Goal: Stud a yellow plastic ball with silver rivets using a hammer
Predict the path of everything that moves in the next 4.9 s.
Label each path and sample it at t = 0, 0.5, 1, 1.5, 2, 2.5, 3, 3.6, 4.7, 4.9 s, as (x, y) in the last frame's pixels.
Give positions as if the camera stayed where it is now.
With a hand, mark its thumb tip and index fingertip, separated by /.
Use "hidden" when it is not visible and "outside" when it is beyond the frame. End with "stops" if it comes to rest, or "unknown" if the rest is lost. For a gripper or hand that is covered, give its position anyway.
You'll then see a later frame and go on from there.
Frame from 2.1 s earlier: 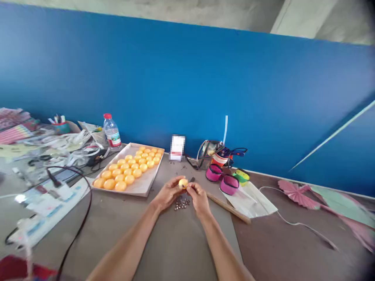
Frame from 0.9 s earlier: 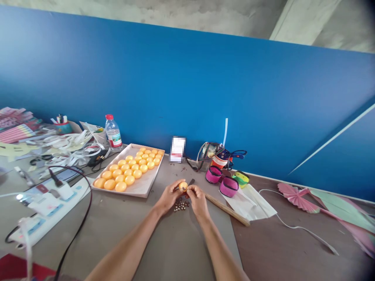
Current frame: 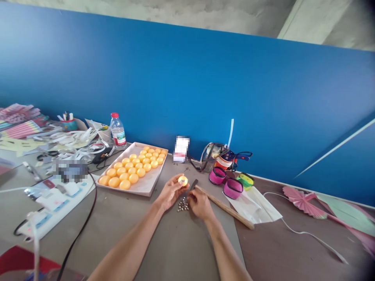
yellow plastic ball: (183, 181) (182, 181) (181, 181) (182, 180) (182, 181) (183, 180) (185, 181) (188, 184) stops
left hand: (183, 183)/(184, 175) (182, 182)/(182, 174) (180, 182)/(182, 173) (179, 181)/(182, 172) (179, 181)/(183, 173) (179, 181)/(183, 171) (183, 185)/(185, 174) (187, 188)/(189, 178) (189, 191)/(190, 182) (190, 192)/(190, 183)
right hand: (189, 198)/(187, 197) (189, 199)/(185, 200) (193, 188)/(193, 190) (197, 187)/(197, 191) (195, 188)/(196, 192) (193, 190)/(193, 190) (195, 190)/(196, 189) (194, 188)/(195, 189) (191, 191)/(192, 192) (192, 190)/(193, 192)

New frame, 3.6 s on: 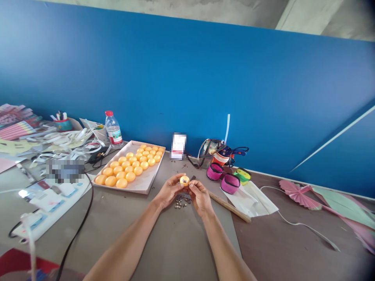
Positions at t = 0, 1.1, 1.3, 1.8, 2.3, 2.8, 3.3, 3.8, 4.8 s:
right hand: (191, 185)/(192, 185) (189, 187)/(190, 188) (189, 187)/(190, 188) (187, 193)/(186, 190) (187, 193)/(185, 195) (192, 184)/(190, 182) (190, 185)/(191, 183) (190, 185)/(191, 188) (190, 186)/(192, 187)

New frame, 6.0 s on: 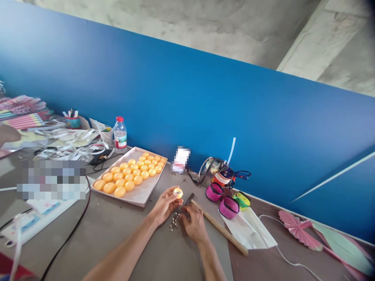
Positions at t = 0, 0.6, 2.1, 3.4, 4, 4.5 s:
yellow plastic ball: (178, 193) (178, 194) (184, 200) (184, 202) (184, 204) (179, 194)
silver rivet: hidden (180, 214) (187, 204) (186, 206) hidden hidden
left hand: (178, 194)/(178, 188) (178, 194)/(178, 188) (183, 201)/(186, 196) (184, 203)/(187, 198) (185, 206)/(187, 200) (178, 192)/(180, 191)
right hand: (182, 216)/(180, 212) (183, 214)/(179, 214) (189, 204)/(188, 207) (189, 206)/(189, 212) (188, 206)/(189, 212) (183, 216)/(182, 212)

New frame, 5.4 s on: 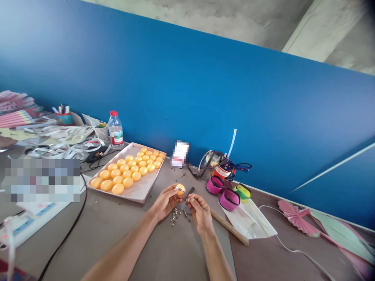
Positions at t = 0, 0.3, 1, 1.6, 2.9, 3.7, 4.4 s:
left hand: (178, 190)/(181, 185) (181, 192)/(184, 189) (185, 196)/(185, 188) (185, 197)/(186, 190) (187, 201)/(187, 192) (180, 190)/(180, 185) (181, 190)/(180, 185)
right hand: (191, 199)/(190, 197) (190, 200)/(190, 200) (190, 199)/(189, 200) (189, 199)/(187, 201) (188, 199)/(189, 203) (184, 211)/(180, 210) (190, 199)/(189, 199)

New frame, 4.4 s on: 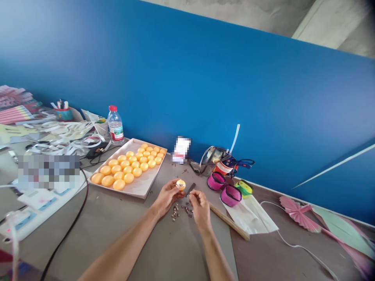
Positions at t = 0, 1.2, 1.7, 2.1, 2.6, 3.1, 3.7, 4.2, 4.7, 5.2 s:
yellow plastic ball: (180, 185) (185, 191) (186, 193) (183, 188) (179, 184) (178, 183) (179, 182) (182, 186) stops
left hand: (181, 186)/(181, 181) (185, 195)/(187, 187) (186, 197)/(188, 189) (183, 189)/(186, 184) (180, 186)/(182, 181) (177, 184)/(180, 180) (179, 185)/(180, 179) (185, 190)/(183, 182) (185, 192)/(183, 183) (183, 188)/(182, 180)
right hand: (191, 195)/(190, 195) (191, 196)/(191, 198) (190, 197)/(191, 198) (193, 194)/(191, 195) (185, 204)/(183, 207) (186, 206)/(181, 206) (184, 206)/(180, 202) (187, 203)/(183, 204) (192, 195)/(192, 197) (194, 192)/(194, 193)

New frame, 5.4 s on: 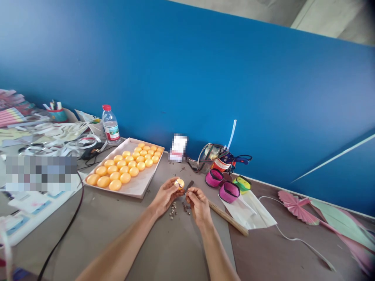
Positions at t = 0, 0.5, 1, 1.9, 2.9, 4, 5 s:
yellow plastic ball: (179, 183) (182, 187) (182, 188) (183, 189) (171, 182) (172, 186) (171, 186)
wooden-handled hammer: (219, 211) (219, 211) (219, 211) (219, 211) (208, 203) (203, 200) (209, 201)
left hand: (180, 185)/(179, 179) (181, 187)/(183, 183) (183, 189)/(185, 184) (184, 191)/(185, 186) (170, 178)/(172, 173) (173, 180)/(177, 178) (169, 176)/(175, 180)
right hand: (189, 192)/(189, 191) (188, 193)/(187, 192) (188, 192)/(187, 195) (187, 192)/(188, 195) (197, 194)/(194, 187) (193, 195)/(190, 189) (198, 194)/(195, 187)

